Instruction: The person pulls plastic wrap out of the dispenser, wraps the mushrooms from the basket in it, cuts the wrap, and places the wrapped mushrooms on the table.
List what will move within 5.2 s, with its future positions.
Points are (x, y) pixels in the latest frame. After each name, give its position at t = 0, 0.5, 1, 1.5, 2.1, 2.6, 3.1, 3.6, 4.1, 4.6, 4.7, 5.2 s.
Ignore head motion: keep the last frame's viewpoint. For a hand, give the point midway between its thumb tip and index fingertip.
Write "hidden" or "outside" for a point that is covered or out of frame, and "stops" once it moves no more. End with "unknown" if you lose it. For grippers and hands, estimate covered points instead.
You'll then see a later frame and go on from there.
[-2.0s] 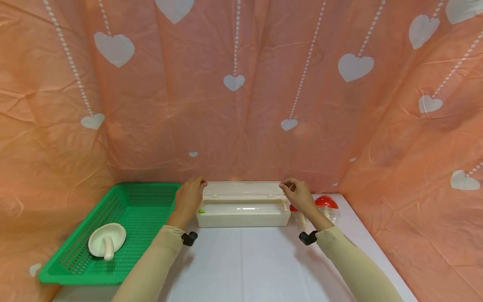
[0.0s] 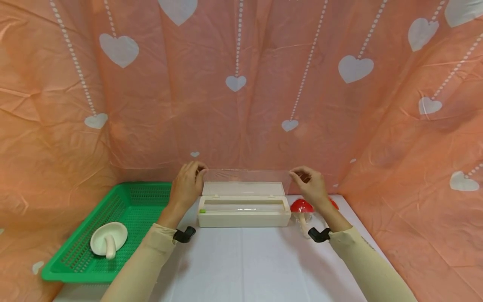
sheet of clear plastic wrap: (247, 186) (246, 190) (248, 198) (248, 210) (248, 228) (247, 241) (245, 248) stops
left hand: (204, 169) (202, 178) (199, 190) (198, 216) (200, 251) (202, 272) (200, 283) (201, 283) (201, 284) (195, 289) (194, 288) (193, 282)
right hand: (287, 174) (290, 184) (295, 198) (298, 218) (300, 247) (295, 270) (288, 283) (285, 282) (281, 268) (282, 275) stops

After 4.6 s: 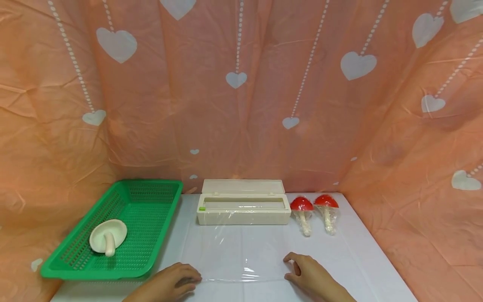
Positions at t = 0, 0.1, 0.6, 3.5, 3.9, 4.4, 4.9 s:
red-capped toy mushroom with white stem: (109, 238) (109, 238) (109, 238) (132, 218) (158, 199) (206, 206) (238, 224)
left hand: (195, 287) (193, 286) (193, 280) (113, 224) (138, 208) (185, 213) (216, 227)

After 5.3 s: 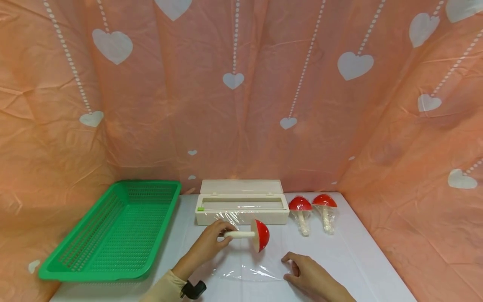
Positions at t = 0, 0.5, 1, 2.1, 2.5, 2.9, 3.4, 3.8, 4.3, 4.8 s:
sheet of clear plastic wrap: (244, 251) (244, 251) (245, 251) (244, 248) (244, 248) (243, 246) (240, 244) (238, 243) (238, 236) (240, 234)
left hand: (231, 235) (232, 243) (231, 247) (232, 247) (232, 247) (231, 246) (214, 261) (205, 263) (212, 238) (212, 231)
right hand: (279, 273) (279, 271) (280, 278) (263, 237) (260, 235) stops

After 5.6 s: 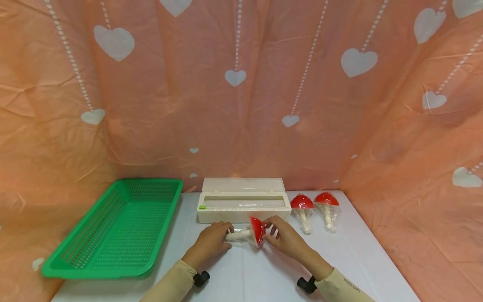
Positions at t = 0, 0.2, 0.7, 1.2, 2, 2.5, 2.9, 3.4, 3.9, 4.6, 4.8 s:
red-capped toy mushroom with white stem: (251, 232) (251, 231) (248, 228) (249, 220) (250, 215) (251, 213) (250, 209) (252, 206) (252, 198) (251, 188) (252, 184)
sheet of clear plastic wrap: (243, 231) (243, 230) (242, 228) (243, 221) (243, 214) (243, 212) (243, 210) (243, 207) (244, 201) (244, 193) (244, 190)
left hand: (228, 241) (229, 240) (227, 235) (225, 225) (226, 217) (227, 215) (226, 211) (227, 204) (230, 201) (230, 189) (229, 185)
right hand: (260, 231) (260, 230) (259, 228) (257, 226) (256, 217) (256, 217) (256, 213) (256, 211) (256, 203) (257, 193) (257, 190)

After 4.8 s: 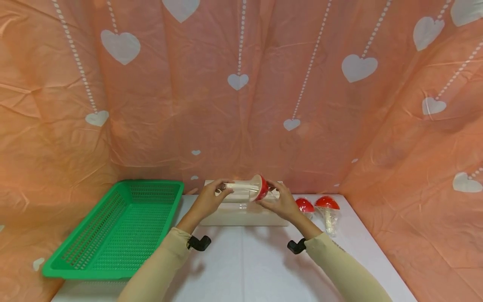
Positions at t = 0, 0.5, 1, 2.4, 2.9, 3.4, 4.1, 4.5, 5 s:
red-capped toy mushroom with white stem: (253, 187) (253, 181) (253, 177) (256, 163) (257, 161) (257, 174) (258, 204) (258, 219) (257, 235)
sheet of clear plastic wrap: (245, 192) (245, 187) (245, 183) (247, 174) (248, 173) (247, 183) (247, 207) (248, 217) (247, 231)
left hand: (230, 187) (229, 181) (230, 176) (230, 163) (231, 161) (230, 174) (229, 205) (229, 218) (229, 234)
right hand: (257, 192) (257, 186) (258, 182) (262, 169) (262, 167) (262, 179) (263, 210) (261, 222) (260, 240)

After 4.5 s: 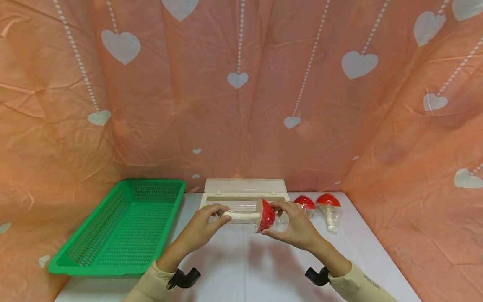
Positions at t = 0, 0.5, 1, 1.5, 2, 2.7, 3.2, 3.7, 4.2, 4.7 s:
red-capped toy mushroom with white stem: (259, 216) (258, 232) (257, 235) (255, 231) (255, 226) (254, 228) (252, 228) (252, 230) (254, 232) (255, 233)
sheet of clear plastic wrap: (248, 215) (248, 229) (247, 233) (246, 230) (246, 227) (245, 229) (243, 231) (241, 232) stops
left hand: (229, 216) (230, 232) (232, 234) (233, 228) (232, 223) (230, 226) (227, 229) (211, 226) (200, 213) (203, 210)
right hand: (262, 220) (261, 238) (261, 240) (260, 230) (262, 224) (256, 230) (254, 230) (255, 229) (257, 230) (259, 232)

